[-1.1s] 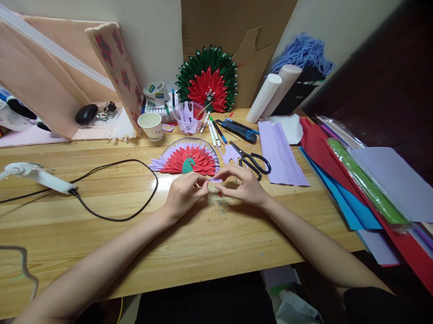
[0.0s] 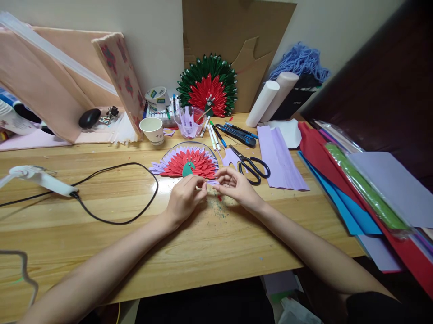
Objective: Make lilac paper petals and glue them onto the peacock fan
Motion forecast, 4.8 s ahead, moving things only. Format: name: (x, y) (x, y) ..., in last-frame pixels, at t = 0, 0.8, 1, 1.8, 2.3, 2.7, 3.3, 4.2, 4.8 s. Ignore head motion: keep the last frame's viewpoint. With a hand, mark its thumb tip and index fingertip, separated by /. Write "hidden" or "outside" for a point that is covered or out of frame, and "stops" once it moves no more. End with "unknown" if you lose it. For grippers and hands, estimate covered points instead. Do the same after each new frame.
lilac paper petal: (212, 183) (212, 181) (211, 181) (213, 182) (172, 173) (92, 187) (19, 234) stops
white hot glue gun: (49, 181) (49, 181) (49, 181) (49, 181) (49, 181) (49, 181) (51, 193) (54, 215) (51, 218)
left hand: (204, 186)/(205, 186) (205, 187)/(205, 188) (203, 184)/(203, 186) (210, 191)/(209, 185) (173, 176)/(173, 174) (88, 189)/(97, 189) (9, 234)/(15, 236) (7, 239)/(16, 237) (9, 239)/(18, 237)
right hand: (213, 189)/(216, 177) (212, 186)/(216, 185) (214, 185)/(218, 184) (218, 184)/(219, 182) (175, 173)/(175, 174) (100, 194)/(110, 194) unknown

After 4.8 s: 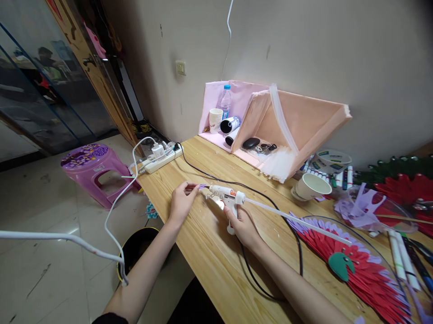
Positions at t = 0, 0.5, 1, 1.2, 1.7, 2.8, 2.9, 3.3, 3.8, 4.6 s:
lilac paper petal: (201, 187) (201, 187) (201, 187) (201, 187) (199, 185) (384, 283) (379, 283) (384, 298) stops
white hot glue gun: (227, 196) (228, 196) (228, 196) (228, 196) (228, 168) (237, 172) stops
left hand: (200, 186)/(198, 186) (200, 186)/(199, 186) (200, 186)/(198, 186) (199, 186)/(198, 186) (198, 185)/(195, 185) (385, 280)/(365, 274) (383, 280)/(364, 274) (387, 296)/(366, 287) (386, 297)/(368, 290) (384, 298)/(366, 290)
right hand: (225, 207)/(224, 212) (226, 206)/(224, 211) (227, 206)/(227, 213) (226, 206)/(225, 213) (223, 176)/(223, 179) (411, 320)/(424, 309) (404, 318)/(415, 309) (393, 316)/(402, 311) (393, 316)/(399, 315) (393, 316)/(395, 314)

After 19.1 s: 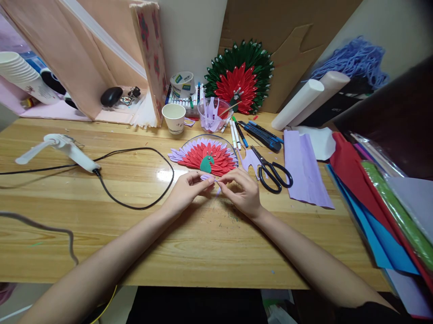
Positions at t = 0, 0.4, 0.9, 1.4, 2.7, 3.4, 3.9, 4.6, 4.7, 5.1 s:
lilac paper petal: (210, 178) (211, 177) (211, 178) (211, 177) (207, 180) (203, 189) stops
left hand: (215, 180)/(216, 181) (214, 178)/(214, 179) (213, 177)/(214, 179) (212, 176)/(212, 178) (212, 180)/(212, 185) (207, 177)/(210, 180) (215, 185)/(216, 189) (211, 187)/(211, 190) (210, 187)/(210, 189) (205, 177)/(206, 179)
right hand: (221, 184)/(220, 184) (220, 184)/(218, 182) (220, 183)/(218, 181) (221, 182)/(219, 183) (228, 172)/(226, 173) (221, 179)/(222, 177) (219, 187)/(218, 183) (218, 188)/(217, 185) (218, 188)/(217, 185) (222, 183)/(220, 182)

